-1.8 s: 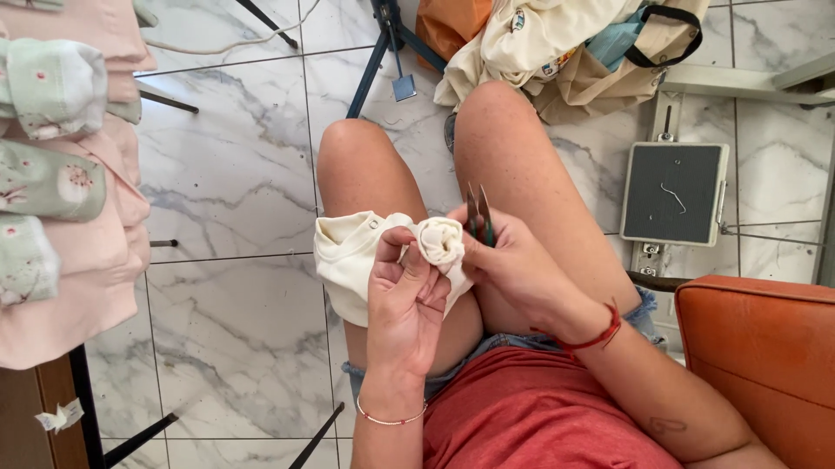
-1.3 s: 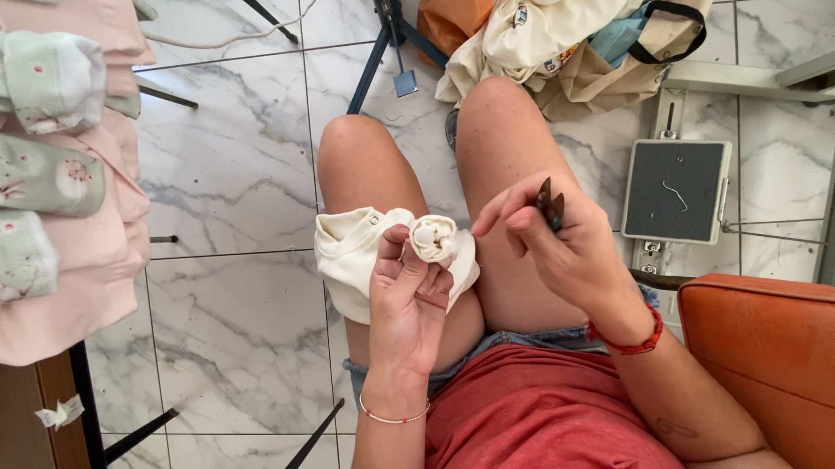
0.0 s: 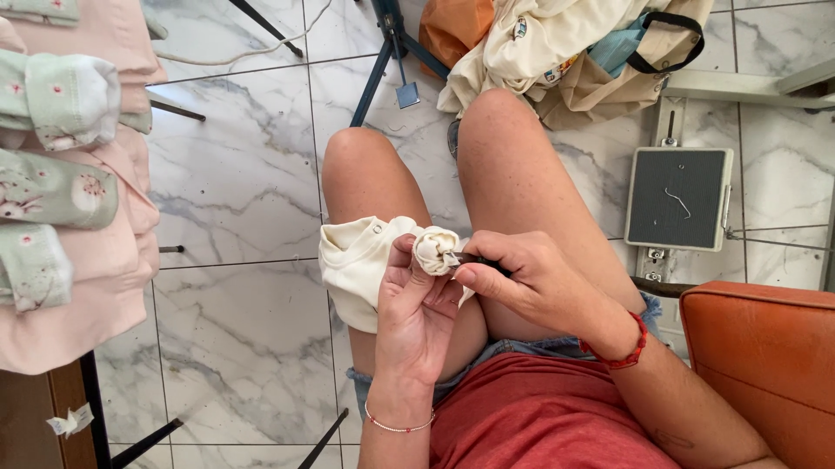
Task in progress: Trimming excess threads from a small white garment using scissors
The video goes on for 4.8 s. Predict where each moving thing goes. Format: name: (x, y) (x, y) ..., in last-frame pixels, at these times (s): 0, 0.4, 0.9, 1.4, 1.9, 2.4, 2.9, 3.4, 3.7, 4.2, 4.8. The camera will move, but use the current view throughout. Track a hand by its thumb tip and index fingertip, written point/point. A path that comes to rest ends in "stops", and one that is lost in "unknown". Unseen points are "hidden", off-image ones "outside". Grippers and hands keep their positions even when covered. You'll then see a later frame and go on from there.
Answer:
small white baby garment with Winnie the Pooh print: (364, 266) (363, 266) (360, 248) (375, 262) (362, 245) (386, 225) (375, 245) (374, 249) (364, 254) stops
green-handled thread snips: (480, 262) (480, 241) (490, 233) (478, 238) (495, 209) (523, 201) (522, 240) (516, 224) (512, 238) (517, 204) (484, 237)
left hand: (428, 249)/(418, 240) (426, 254)/(415, 244) (468, 273)/(425, 240) (192, 260)/(187, 264) (460, 260)/(448, 226) (377, 251)/(368, 240) (485, 270)/(463, 259) (445, 256)/(459, 258) (453, 261)/(466, 274) (430, 241)/(441, 249) (423, 243)/(433, 244)
right hand: (457, 264)/(465, 278) (477, 241)/(469, 264) (466, 284)/(456, 257) (473, 281)/(464, 245) (464, 223)/(467, 228) (484, 232)/(491, 210) (483, 257)/(497, 263) (478, 239)/(478, 224) (497, 273)/(491, 278) (489, 211)/(470, 217) (485, 231)/(478, 252)

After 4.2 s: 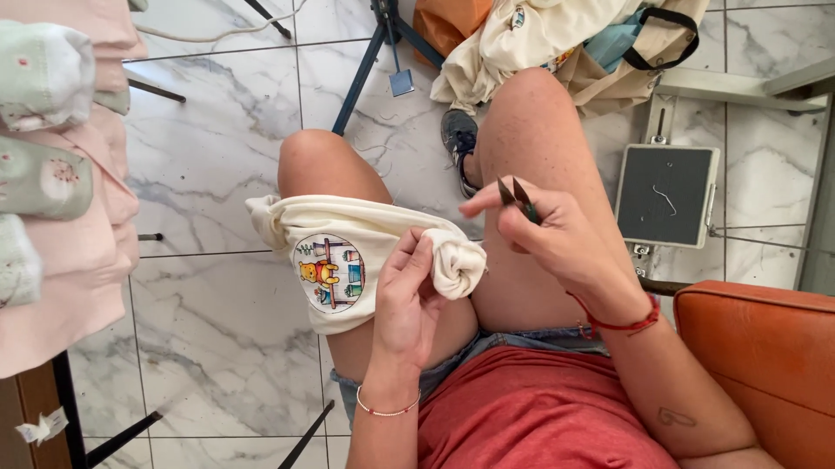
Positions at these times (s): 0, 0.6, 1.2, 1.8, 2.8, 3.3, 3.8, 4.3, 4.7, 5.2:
green-handled thread snips: (521, 202) (487, 236) (508, 212) (554, 212) (529, 219) (546, 188) (519, 212) (543, 211) (530, 220) (545, 211)
left hand: (428, 238)/(439, 246) (421, 239)/(432, 240) (435, 241)/(446, 241) (457, 242)/(465, 229) (479, 250)/(448, 217) (504, 264)/(470, 231) (459, 235)/(446, 216) (470, 247)/(460, 232) (471, 256)/(443, 227) (475, 255)/(471, 233)
right hand: (491, 208)/(472, 214) (489, 230)/(480, 251) (514, 207)/(496, 236) (505, 216)/(509, 203) (485, 228)/(485, 224) (522, 207)/(507, 206) (495, 225)/(480, 226) (495, 213)/(483, 201) (476, 248)/(470, 212) (488, 223)/(485, 221)

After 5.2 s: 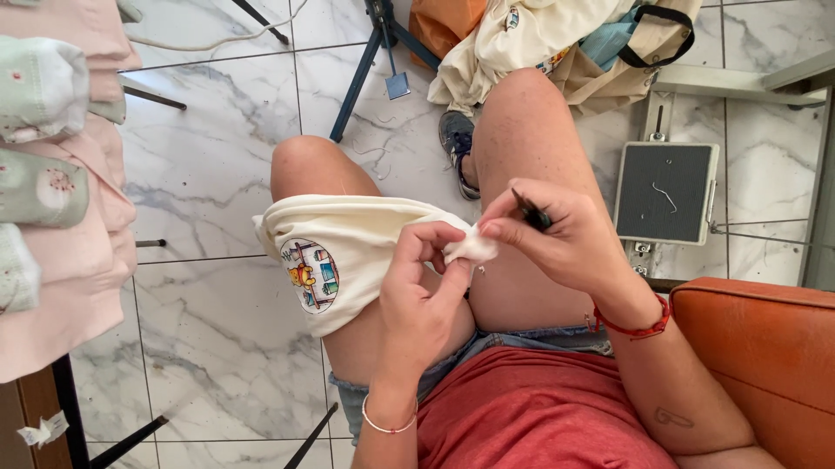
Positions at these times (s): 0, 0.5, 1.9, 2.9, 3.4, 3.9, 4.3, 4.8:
small white baby garment with Winnie the Pooh print: (351, 248) (352, 246) (353, 247) (351, 248) (328, 225) (354, 198) (370, 222) (361, 245)
green-handled thread snips: (532, 212) (514, 238) (550, 207) (526, 193) (541, 172) (545, 185) (484, 224) (500, 215)
left hand: (465, 257)/(461, 235) (463, 258)/(458, 232) (448, 261)/(431, 234) (445, 265)/(433, 231) (438, 221)/(410, 224) (414, 209)/(394, 199) (408, 190)/(380, 183) (454, 283)/(425, 271)
right hand: (476, 226)/(474, 223) (494, 241)/(501, 255) (535, 246)/(511, 187) (531, 189)/(513, 210) (510, 169)/(507, 186) (533, 160)/(515, 188) (439, 259)/(477, 243) (451, 241)/(481, 237)

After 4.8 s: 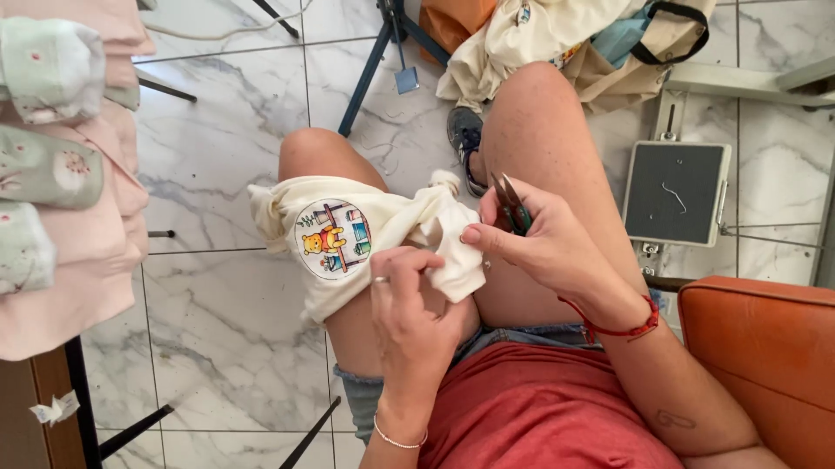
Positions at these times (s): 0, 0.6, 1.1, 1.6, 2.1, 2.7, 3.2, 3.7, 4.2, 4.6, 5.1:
green-handled thread snips: (511, 207) (525, 195) (527, 190) (521, 194) (524, 191) (507, 282) (509, 283) (519, 264) (575, 183) (521, 215) (504, 226)
left hand: (464, 274)/(435, 262) (462, 310)/(445, 297) (488, 295)/(452, 285) (460, 269)/(453, 277) (420, 274)/(430, 290) (454, 267)/(454, 274) (467, 272)/(460, 275) (449, 270)/(456, 277) (482, 288)/(478, 278) (438, 252)/(440, 237) (441, 245)/(424, 244)
right hand: (462, 232)/(492, 229) (467, 223)/(501, 216) (474, 212)/(503, 212) (470, 218)/(504, 221) (473, 215)/(511, 216) (498, 299)/(504, 303) (494, 296)/(532, 301) (496, 278)/(510, 288) (534, 193)/(568, 207) (468, 250)/(477, 231) (453, 258)/(458, 229)

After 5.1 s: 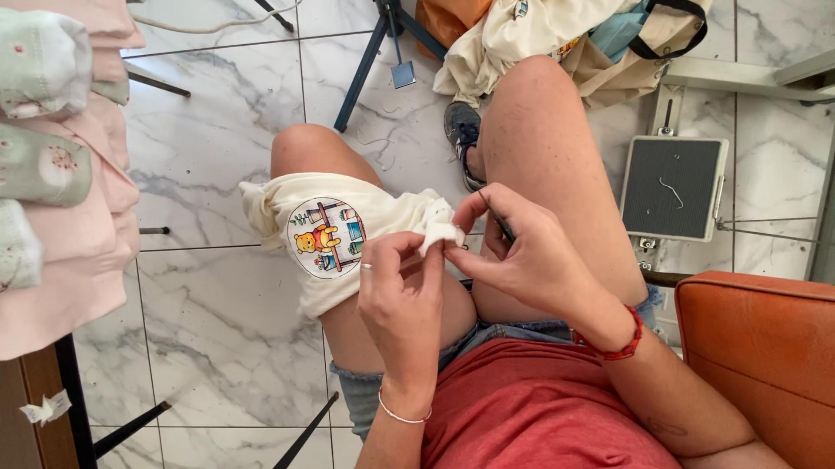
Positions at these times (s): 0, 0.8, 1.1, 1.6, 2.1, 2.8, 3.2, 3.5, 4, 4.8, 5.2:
green-handled thread snips: (500, 221) (510, 224) (491, 243) (522, 196) (563, 203) (508, 231) (525, 190) (537, 159) (506, 211) (553, 182) (513, 224)
left hand: (436, 241)/(419, 240) (402, 239)/(416, 256) (392, 241)/(405, 239) (429, 238)/(429, 218) (459, 249)/(458, 225) (458, 242)/(457, 217) (457, 242)/(453, 217) (452, 240)/(451, 217) (454, 226)/(469, 249) (448, 220)/(454, 251) (448, 214)/(457, 245)
right hand: (448, 254)/(453, 224) (460, 228)/(458, 215) (453, 260)/(458, 273) (495, 196)/(470, 171) (518, 212)/(509, 219) (499, 250)/(505, 233) (537, 202)/(531, 194) (542, 177)/(524, 177) (477, 224)/(479, 240) (523, 206)/(515, 177) (501, 232)/(517, 233)

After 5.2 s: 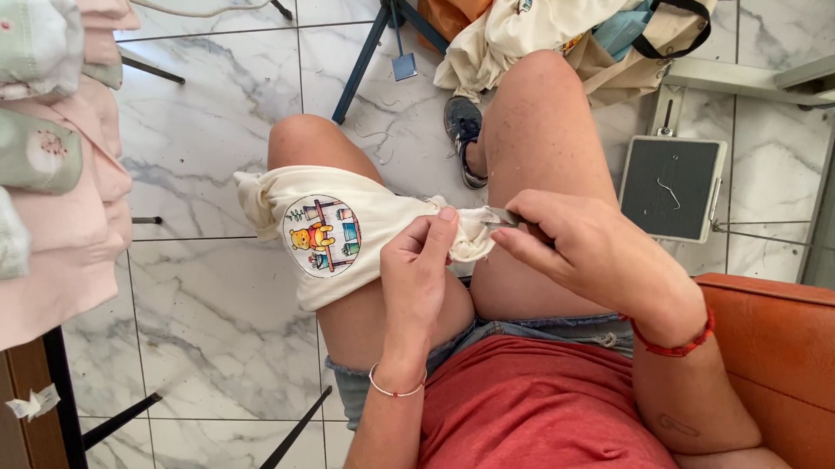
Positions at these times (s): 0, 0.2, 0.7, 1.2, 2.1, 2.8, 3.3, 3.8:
small white baby garment with Winnie the Pooh print: (359, 232) (359, 233) (358, 233) (357, 230) (362, 231) (349, 233) (334, 243) (328, 232)
green-handled thread snips: (514, 221) (509, 221) (506, 224) (502, 212) (533, 191) (547, 200) (520, 204) (501, 217)
left hand: (448, 210)/(457, 242) (451, 216)/(446, 258) (449, 210)/(440, 254) (458, 213)/(466, 250) (442, 205)/(452, 240) (450, 217)/(456, 241) (472, 279)/(459, 222) (445, 243)/(465, 258)
right hand: (502, 230)/(519, 231) (489, 234)/(519, 237) (485, 234)/(519, 232) (493, 224)/(516, 229) (519, 197)/(522, 203) (526, 220)/(524, 207) (495, 250)/(528, 227) (492, 216)/(497, 244)

